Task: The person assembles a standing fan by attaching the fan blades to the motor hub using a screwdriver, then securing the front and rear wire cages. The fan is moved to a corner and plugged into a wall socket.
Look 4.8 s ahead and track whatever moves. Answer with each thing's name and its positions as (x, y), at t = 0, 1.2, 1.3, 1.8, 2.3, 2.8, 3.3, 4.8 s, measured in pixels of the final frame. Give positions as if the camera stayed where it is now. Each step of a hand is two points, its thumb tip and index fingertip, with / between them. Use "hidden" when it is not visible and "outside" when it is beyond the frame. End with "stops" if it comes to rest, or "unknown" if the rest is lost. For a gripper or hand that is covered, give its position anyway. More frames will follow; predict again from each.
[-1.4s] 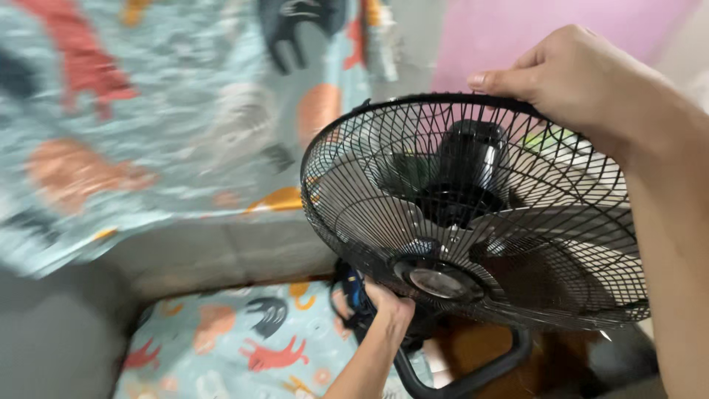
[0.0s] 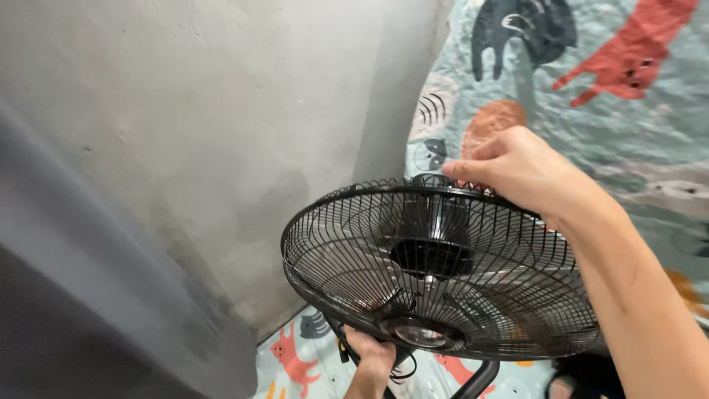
black electric fan: (438, 277) (372, 225) (373, 224) (401, 234) (401, 227) (392, 220) (393, 220) (394, 242)
black power cord with plug: (399, 366) (306, 224) (315, 216) (377, 210) (362, 207) (347, 208) (349, 208) (351, 234)
left hand: (350, 314)/(365, 300) (316, 224)/(317, 225) (329, 211)/(330, 212) (396, 225)/(391, 226) (407, 219)/(398, 223) (386, 220)/(381, 224) (381, 224)/(377, 226) (383, 241)/(384, 250)
right hand: (447, 169)/(468, 189) (395, 204)/(400, 211) (395, 203)/(399, 211) (417, 217)/(420, 223) (417, 213)/(422, 219) (402, 214)/(408, 219) (400, 217)/(406, 222) (397, 265)/(400, 239)

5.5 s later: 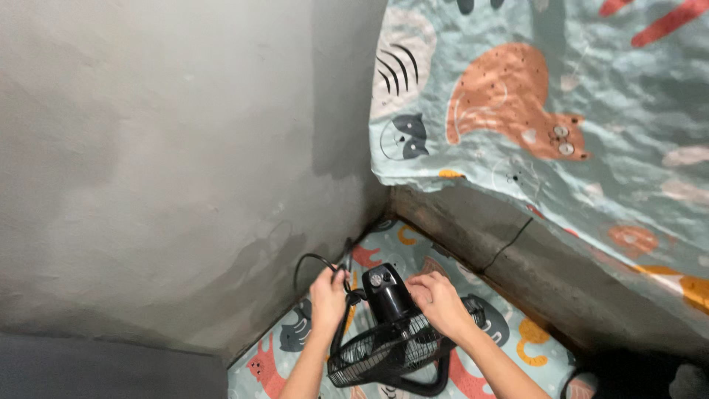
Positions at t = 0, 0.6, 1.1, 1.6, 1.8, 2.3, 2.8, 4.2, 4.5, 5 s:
black electric fan: (399, 335) outside stops
black power cord with plug: (319, 264) (320, 285) (456, 339) (460, 272) (448, 212) (469, 225) (503, 204) hidden hidden hidden
left hand: (340, 272)/(343, 273) (329, 256)/(323, 257) (396, 258)/(409, 245) (406, 160)/(407, 166) (380, 155)/(385, 153) (374, 147)/(380, 141) (383, 175)/(392, 183) unknown
right hand: (415, 295)/(412, 283) (381, 278)/(372, 267) (447, 247)/(418, 230) (438, 181)/(435, 136) (430, 168)/(428, 148) (451, 180)/(438, 174) outside unknown

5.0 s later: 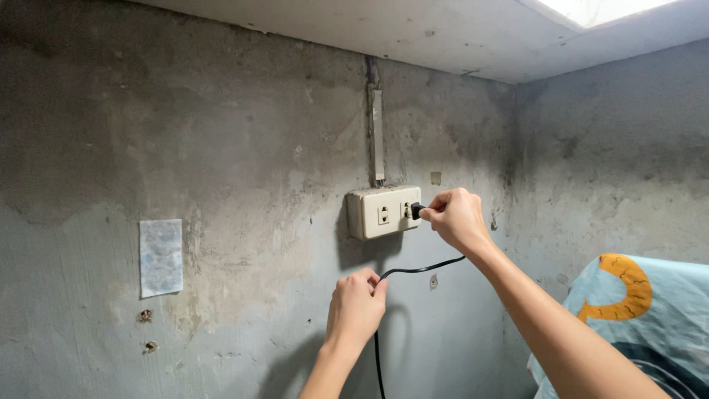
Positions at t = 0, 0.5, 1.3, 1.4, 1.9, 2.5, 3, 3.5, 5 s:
black power cord with plug: (394, 272) (362, 302) (310, 373) outside outside outside stops
left hand: (384, 280)/(378, 288) (353, 316)/(348, 325) (297, 396)/(293, 394) outside outside outside outside outside outside
right hand: (424, 211)/(430, 215) (390, 226)/(398, 231) (347, 264)/(363, 237) (335, 300)/(339, 278) outside outside outside outside outside

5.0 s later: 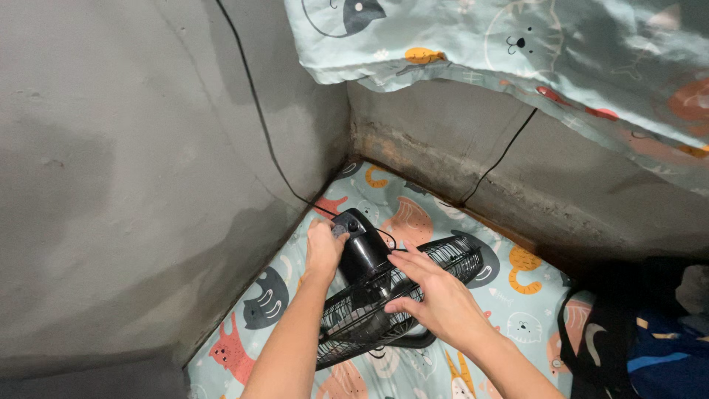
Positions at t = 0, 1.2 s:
black electric fan: (382, 294) outside
left hand: (347, 235)/(333, 224) (328, 327)/(317, 314)
right hand: (389, 310)/(393, 257) (449, 309)/(449, 276)

